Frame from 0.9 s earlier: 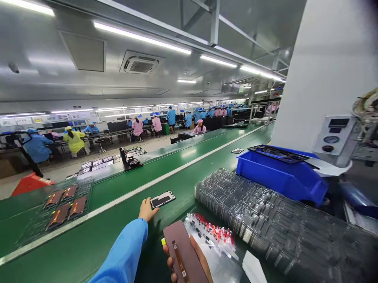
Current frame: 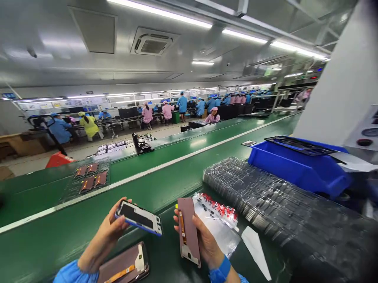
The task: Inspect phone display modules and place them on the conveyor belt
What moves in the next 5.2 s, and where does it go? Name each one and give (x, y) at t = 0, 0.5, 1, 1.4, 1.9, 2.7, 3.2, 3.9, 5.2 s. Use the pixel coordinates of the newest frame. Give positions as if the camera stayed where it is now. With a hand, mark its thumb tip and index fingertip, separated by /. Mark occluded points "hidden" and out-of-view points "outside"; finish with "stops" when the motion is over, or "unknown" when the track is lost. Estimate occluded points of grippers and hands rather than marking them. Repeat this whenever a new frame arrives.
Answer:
phone display module with copper-pink back: (188, 231) (173, 270) outside outside outside outside outside outside (158, 252)
blue-edged phone housing: (139, 218) outside outside outside outside outside outside outside (154, 254)
left hand: (125, 215)/(126, 200) outside/(140, 256) outside/(144, 257) outside/(146, 257) outside/(146, 257) outside/(148, 260) outside/(147, 263) outside/(144, 267) outside
right hand: (193, 217)/(183, 209) outside/(166, 262) outside/(159, 276) outside/(154, 281) outside outside outside outside (170, 268)/(161, 274)

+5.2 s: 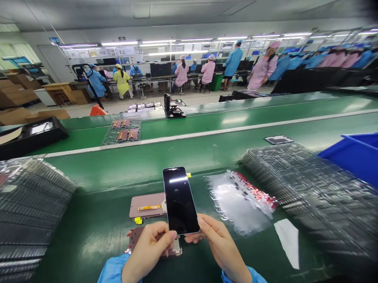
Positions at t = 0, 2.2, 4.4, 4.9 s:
phone display module with copper-pink back: (180, 200) (76, 188) stops
blue-edged phone housing: (180, 202) (76, 190) stops
phone display module with copper-pink back: hidden hidden (192, 237) (185, 232)

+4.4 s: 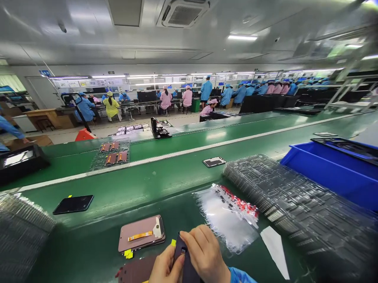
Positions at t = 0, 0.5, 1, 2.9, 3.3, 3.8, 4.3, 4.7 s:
phone display module with copper-pink back: (187, 263) (179, 259) (171, 244) hidden (213, 218) (184, 248) (179, 260) (181, 264)
blue-edged phone housing: (214, 162) (214, 162) (214, 162) (171, 170) (162, 213) (161, 265) (160, 263) (159, 261)
left hand: (184, 256)/(186, 260) (177, 242)/(178, 258) (166, 220)/(163, 226) (167, 165)/(162, 159) (135, 205)/(141, 192) (142, 274)/(153, 228) outside/(160, 231) outside/(162, 231)
right hand: (189, 240)/(181, 238) (181, 264)/(175, 264) (241, 268)/(228, 271) unknown

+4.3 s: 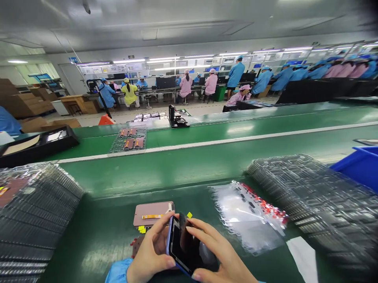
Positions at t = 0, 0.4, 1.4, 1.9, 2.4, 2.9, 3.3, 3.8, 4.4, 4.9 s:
phone display module with copper-pink back: (191, 244) (193, 248) (193, 248) (192, 249) (190, 254) (189, 256) (189, 256) (184, 242) (181, 226) (182, 224)
blue-edged phone housing: (180, 250) (178, 247) (178, 245) (177, 245) (178, 247) (180, 247) (181, 246) (186, 239) (182, 225) (183, 223)
left hand: (170, 266)/(173, 214) (175, 270)/(175, 214) (179, 267)/(176, 216) (180, 267)/(177, 217) (180, 280)/(178, 221) outside/(178, 223) outside/(178, 222) (161, 212)/(175, 212) (156, 201)/(172, 205) (172, 219)/(172, 223)
right hand: (195, 279)/(189, 230) (189, 282)/(185, 233) outside/(183, 233) outside/(183, 235) outside/(185, 239) outside/(185, 243) outside/(185, 242) (196, 247)/(188, 221) (200, 247)/(186, 243) (200, 243)/(186, 237)

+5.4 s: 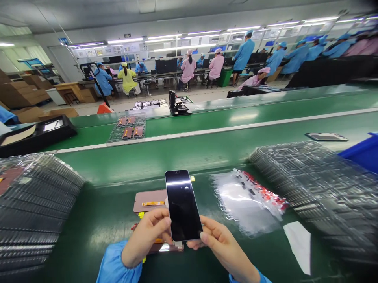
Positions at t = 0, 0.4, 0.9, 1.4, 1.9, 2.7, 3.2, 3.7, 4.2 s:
phone display module with copper-pink back: (183, 205) (185, 199) (184, 197) (185, 200) (182, 243) (187, 249) (189, 248) (186, 246) (181, 240)
blue-edged phone housing: (183, 207) (185, 201) (184, 199) (185, 202) (182, 244) (188, 251) (189, 250) (186, 247) (181, 241)
left hand: (174, 218)/(177, 219) (181, 229)/(174, 238) (181, 230)/(174, 239) (182, 231)/(178, 245) (171, 212)/(178, 207) (179, 223)/(187, 218) (182, 226)/(187, 216) (178, 219)/(184, 216) (174, 212)/(180, 211)
right hand: (200, 234)/(187, 219) (202, 229)/(190, 214) (199, 226)/(189, 214) (201, 222)/(189, 221) (205, 216)/(191, 215) (202, 213)/(209, 229) (199, 220)/(191, 212) (197, 227)/(189, 225) (197, 219)/(189, 205)

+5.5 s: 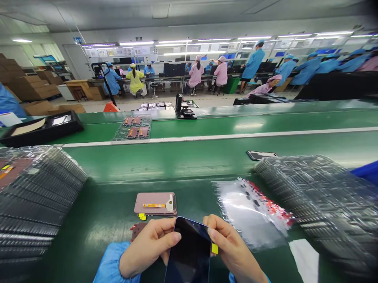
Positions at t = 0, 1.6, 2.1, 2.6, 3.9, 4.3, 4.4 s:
phone display module with copper-pink back: (189, 254) (103, 171) stops
blue-edged phone housing: (189, 255) (102, 172) stops
phone display module with copper-pink back: hidden hidden outside (190, 229) (186, 232) (181, 214) (180, 212)
left hand: (185, 236)/(193, 227) (69, 151)/(66, 150) outside (187, 236)/(191, 223) (185, 215)/(189, 226) (180, 189)/(175, 197) (179, 188)/(175, 194)

